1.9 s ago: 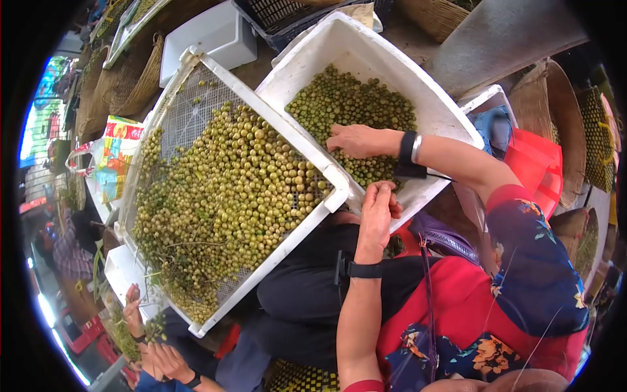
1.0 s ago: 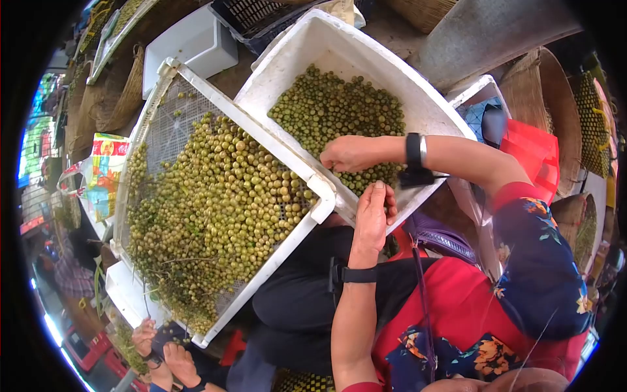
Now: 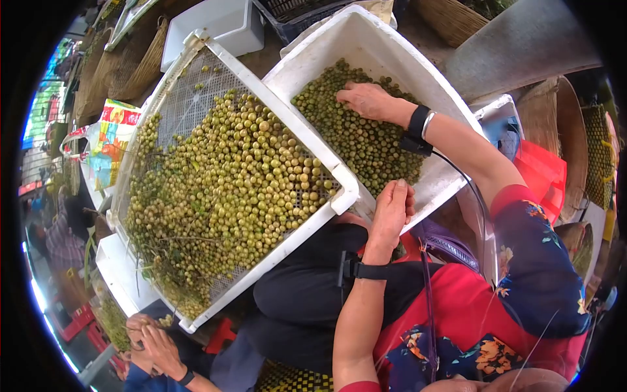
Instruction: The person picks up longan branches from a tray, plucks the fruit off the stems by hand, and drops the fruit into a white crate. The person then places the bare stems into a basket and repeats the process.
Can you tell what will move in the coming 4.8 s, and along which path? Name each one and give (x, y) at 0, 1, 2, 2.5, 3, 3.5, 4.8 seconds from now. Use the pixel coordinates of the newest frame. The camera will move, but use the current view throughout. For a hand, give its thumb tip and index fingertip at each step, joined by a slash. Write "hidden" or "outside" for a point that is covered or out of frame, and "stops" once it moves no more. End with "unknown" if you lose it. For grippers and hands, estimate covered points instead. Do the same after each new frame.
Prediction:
handful of green longan fruit: (405, 201) (416, 199) (426, 215) (415, 209) (427, 218) (424, 215) (425, 221)
left hand: (401, 179)/(410, 193) (403, 185)/(413, 191) (427, 196)/(434, 204) (409, 190)/(423, 197) (427, 197)/(436, 207) (423, 194)/(433, 204) (428, 198)/(437, 212)
right hand: (353, 106)/(346, 102) (419, 181)/(420, 182) (396, 154)/(392, 153) (397, 153)/(397, 150) (391, 167)/(392, 156) (389, 157)/(387, 153) (376, 180)/(370, 179)

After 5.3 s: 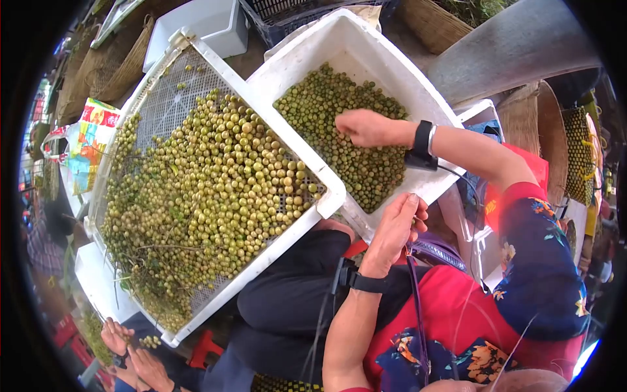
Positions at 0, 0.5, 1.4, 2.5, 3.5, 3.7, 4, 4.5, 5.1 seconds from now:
longan branch with thin brown stem: hidden hidden hidden hidden (154, 256) (154, 256) (166, 234) (152, 270) (160, 259)
handful of green longan fruit: (413, 220) (377, 195) (388, 202) (336, 232) hidden hidden hidden hidden hidden
left hand: (416, 196)/(424, 208) (355, 177)/(374, 177) (377, 180)/(389, 185) (326, 214)/(347, 213) (164, 277)/(172, 267) (167, 268)/(185, 269) (192, 236)/(198, 239) (160, 268)/(165, 260) (181, 255)/(182, 249)
right hand: (352, 139)/(346, 135) (374, 178)/(367, 174) (340, 136)/(338, 134) (341, 144)/(341, 139) (233, 165)/(240, 158) (235, 243)/(247, 230) (255, 271)/(259, 254) (197, 237)/(202, 241) (200, 246)/(202, 248)

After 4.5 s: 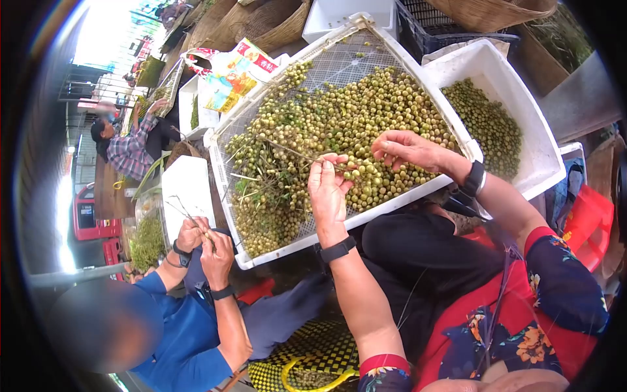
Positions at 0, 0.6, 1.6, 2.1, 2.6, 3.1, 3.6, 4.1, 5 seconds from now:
longan branch with thin brown stem: (315, 161) (329, 155) (338, 151) (344, 152) (348, 157) (486, 132) (491, 138) (493, 124) (492, 134)
left hand: (327, 161)/(335, 156) (350, 159)/(351, 157) (363, 158)/(364, 158) (367, 161)/(368, 160) (368, 159)/(369, 158) (495, 132)/(494, 130) (503, 145)/(502, 144) (507, 128)/(505, 126) (502, 135)/(499, 140)
right hand: (381, 145)/(377, 153) (376, 155)/(374, 159) (371, 157)/(372, 159) (376, 162)/(376, 161) (391, 155)/(386, 154) (504, 127)/(498, 132) (510, 134)/(510, 139) (519, 133)/(502, 137) (512, 128)/(506, 128)

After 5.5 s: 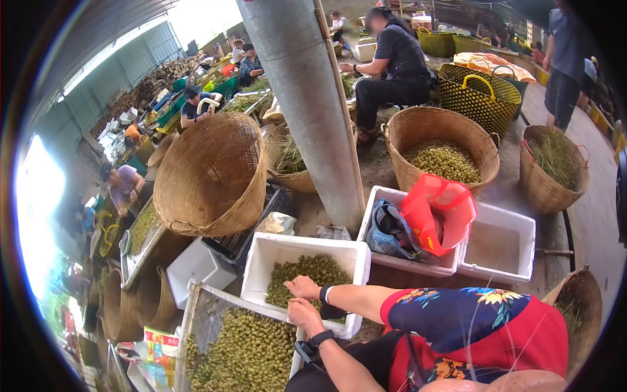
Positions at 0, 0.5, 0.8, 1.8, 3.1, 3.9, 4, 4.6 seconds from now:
longan branch with thin brown stem: (292, 314) (281, 316) (274, 317) (290, 316) (284, 317) (262, 352) (244, 391) hidden
left hand: (298, 298)/(299, 303) (288, 297)/(289, 298) (282, 296)/(284, 296) (294, 303)/(296, 302) (291, 292)/(291, 289) (267, 338)/(270, 333) (257, 375)/(255, 371) outside
right hand: (284, 281)/(296, 290) (294, 283)/(298, 283) (292, 277)/(290, 288) (301, 282)/(302, 284) (294, 291)/(293, 295) (305, 301)/(302, 300) (302, 305)/(300, 306) (256, 334)/(252, 333)

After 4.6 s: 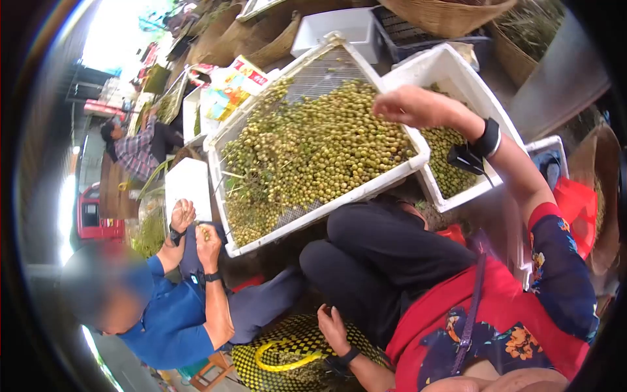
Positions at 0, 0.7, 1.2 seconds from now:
left hand: (331, 308)/(321, 305) (237, 201)/(242, 194) (268, 185)/(274, 182)
right hand: (390, 124)/(385, 120) (311, 158)/(290, 154) (299, 155)/(299, 152)

